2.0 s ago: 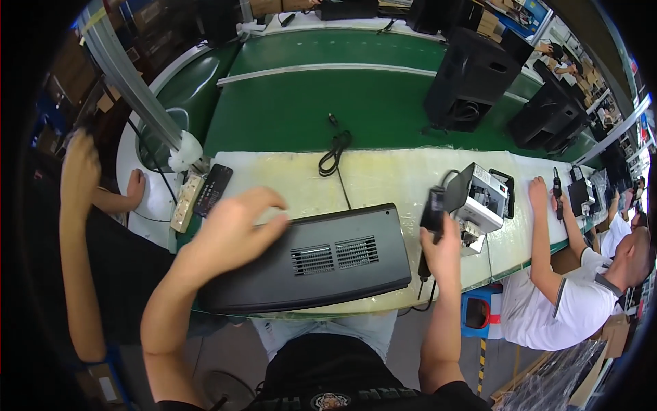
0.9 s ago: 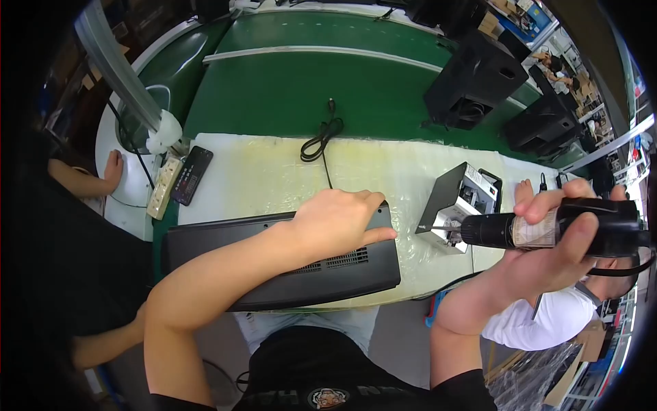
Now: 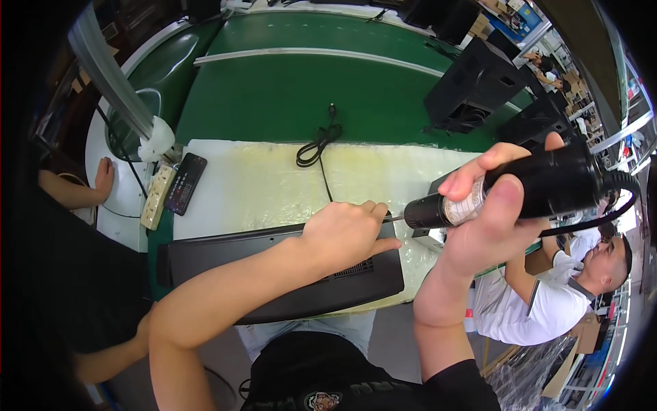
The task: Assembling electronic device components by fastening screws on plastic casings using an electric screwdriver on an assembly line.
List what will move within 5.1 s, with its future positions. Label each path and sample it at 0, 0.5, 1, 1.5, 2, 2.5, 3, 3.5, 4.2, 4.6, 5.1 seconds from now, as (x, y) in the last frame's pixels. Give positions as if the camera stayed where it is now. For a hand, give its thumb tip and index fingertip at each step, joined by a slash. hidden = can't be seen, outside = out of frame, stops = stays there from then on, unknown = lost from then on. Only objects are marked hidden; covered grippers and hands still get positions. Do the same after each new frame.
black corded electric screwdriver: (498, 192) (538, 228) (508, 233) (479, 240) (253, 214) (228, 127) (556, 253) (511, 222) hidden (602, 38) (580, 27)
black vented plastic device casing: (285, 269) (302, 266) (304, 269) (279, 270) (272, 273) (282, 278) (284, 261) (286, 240) (394, 212) (392, 209) (393, 218)
left hand: (395, 246)/(371, 220) (385, 243)/(371, 210) (260, 253)/(255, 226) (279, 252)/(263, 231) (284, 253)/(258, 236) (271, 249)/(264, 220) (175, 220)/(190, 222) (186, 133)/(199, 136) (459, 173)/(429, 120) (459, 171)/(428, 119) (459, 179)/(426, 121)
right hand: (517, 174)/(547, 132) (553, 218)/(585, 187) (512, 219)/(523, 220) (618, 267)/(593, 123) (182, 222)/(351, 14) (174, 199)/(258, 53) (555, 229)/(571, 207) (509, 209)/(522, 208) unknown

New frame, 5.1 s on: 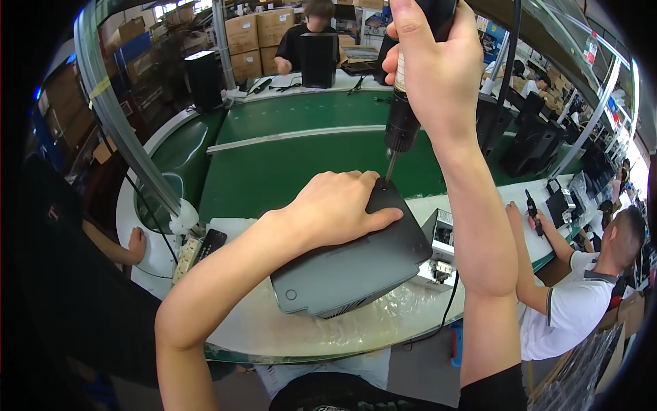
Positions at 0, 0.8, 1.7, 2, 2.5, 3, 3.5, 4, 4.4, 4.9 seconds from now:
black corded electric screwdriver: (413, 62) (489, 243) (411, 214) (294, 194) (284, 176) (300, 162) (484, 245) (400, 245) (230, 224) (227, 219)
black vented plastic device casing: (351, 255) (324, 241) (306, 283) (297, 288) (297, 287) (311, 283) (314, 277) (325, 282) (318, 289) (319, 293)
left hand: (393, 216)/(368, 180) (276, 243)/(291, 243) (302, 274)/(280, 253) (303, 279)/(282, 256) (305, 278)/(280, 260) (270, 271)/(261, 247) (228, 284)/(231, 271) (266, 287)/(262, 274) (269, 286)/(263, 274) (272, 288)/(266, 275)
right hand: outside (486, 234)/(506, 227) (448, 197)/(463, 127) (284, 177)/(310, 138) (258, 185)/(283, 162) (279, 179)/(323, 131) (487, 236)/(503, 230) (437, 236)/(447, 160) (211, 218)/(248, 142) (210, 228)/(233, 164)

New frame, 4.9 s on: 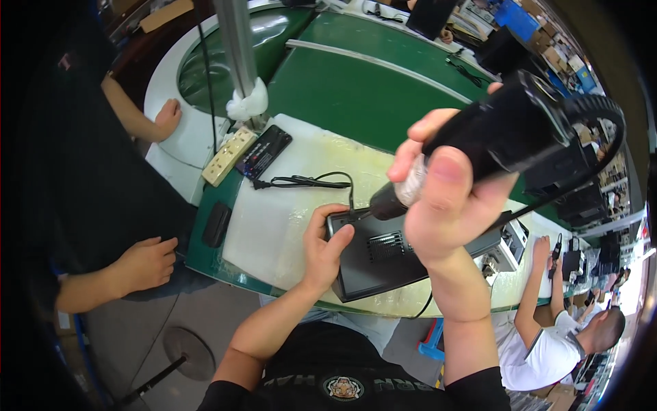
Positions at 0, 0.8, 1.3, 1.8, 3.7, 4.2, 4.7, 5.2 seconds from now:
black corded electric screwdriver: (462, 149) (436, 127) (474, 134) (546, 272) (405, 129) (485, 286) (442, 293) (442, 293)
black vented plastic device casing: (406, 250) (414, 246) (423, 247) (429, 239) (406, 250) (461, 250) (525, 266) (507, 267)
left hand: (351, 227)/(344, 209) (344, 225)/(337, 206) (342, 222)/(338, 205) (320, 226)/(320, 196) (342, 229)/(338, 204) (455, 197)/(451, 179) (477, 175)/(451, 186) (423, 140)/(402, 171)
right hand: (448, 151)/(489, 85) (379, 133)/(434, 96) (455, 119)/(484, 95) (557, 265)/(569, 263) (398, 158)/(453, 92) (501, 285)/(496, 269) (461, 291)/(449, 270) (460, 287)/(448, 267)

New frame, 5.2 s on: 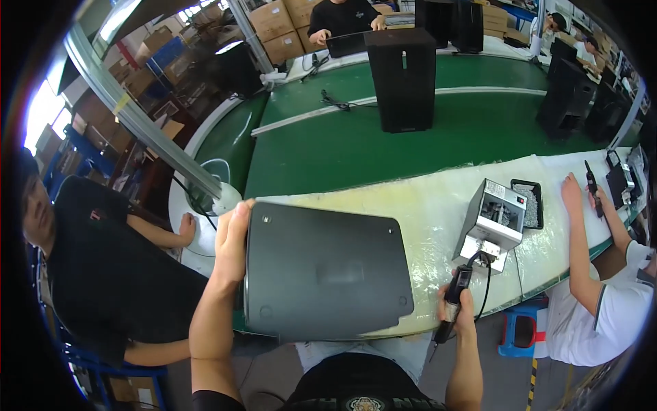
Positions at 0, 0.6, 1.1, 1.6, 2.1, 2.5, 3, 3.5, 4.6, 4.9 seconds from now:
black corded electric screwdriver: (453, 303) (458, 304) (457, 300) (455, 302) (453, 301) (452, 302) (442, 297) (440, 230) stops
black vented plastic device casing: (326, 272) (347, 235) (366, 228) (325, 195) (323, 114) (352, 107) stops
left hand: (244, 200)/(270, 219) (351, 195)/(350, 182) (323, 294)/(315, 263) (309, 235)/(324, 226) (316, 88)/(325, 99) (322, 94)/(331, 98) (353, 254)/(354, 257) (348, 239)/(354, 246) (319, 235)/(323, 233) (319, 233)/(323, 231)
right hand: (468, 291)/(454, 273) (475, 287)/(464, 271) (474, 286)/(461, 271) (469, 289)/(455, 275) (469, 288)/(454, 272) (464, 291)/(449, 275) (440, 283)/(443, 274) (377, 235)/(381, 226) (346, 282)/(345, 276) (353, 231)/(350, 230)

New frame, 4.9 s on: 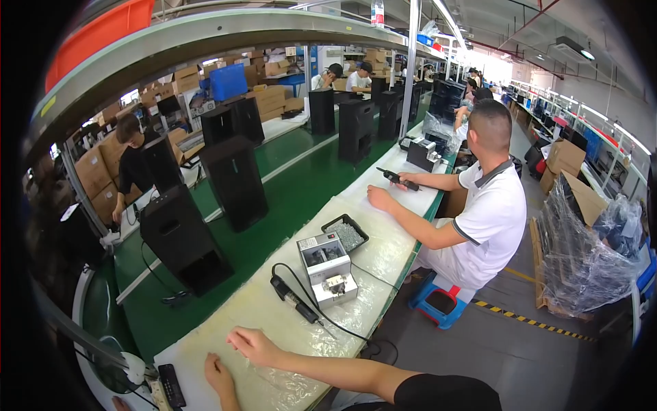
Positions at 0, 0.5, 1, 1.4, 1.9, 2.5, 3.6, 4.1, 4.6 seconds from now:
left hand: (216, 363)/(218, 360) (204, 339)/(213, 344) (253, 371)/(261, 378) (224, 393)/(237, 398) unknown
right hand: (233, 340)/(231, 341) (244, 343)/(247, 345) (253, 332)/(266, 342) (219, 345)/(233, 355) (224, 346)/(235, 355) (223, 337)/(232, 347) (231, 327)/(231, 332) (234, 331)/(231, 338) (231, 328)/(229, 333)

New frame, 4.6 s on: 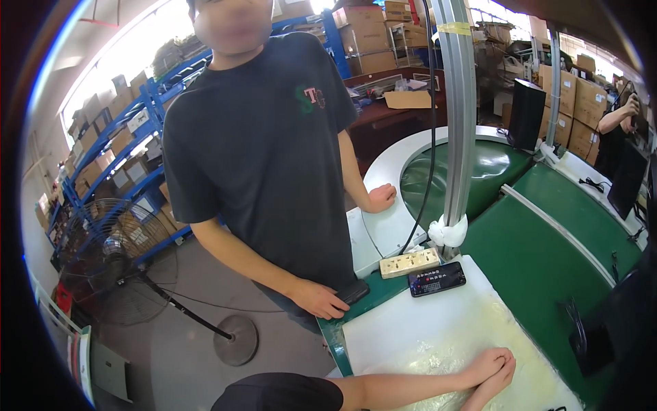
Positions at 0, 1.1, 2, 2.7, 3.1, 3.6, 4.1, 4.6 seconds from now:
black vented plastic device casing: (626, 180) (626, 180) (626, 180) (626, 180) (626, 180) (626, 180) (626, 180) (585, 234)
left hand: (506, 360)/(508, 362) (511, 363)/(519, 365) (524, 352)/(536, 356) (520, 347)/(534, 351) (517, 349)/(530, 355) (512, 346)/(525, 350) (499, 406)/(516, 397) (631, 223)/(637, 201)
right hand: (509, 361)/(503, 355) (528, 374)/(520, 354) (519, 366)/(531, 364) (519, 360)/(522, 350) (522, 358)/(517, 366) (513, 359)/(507, 346) (526, 370)/(522, 358) (520, 356)/(513, 348)

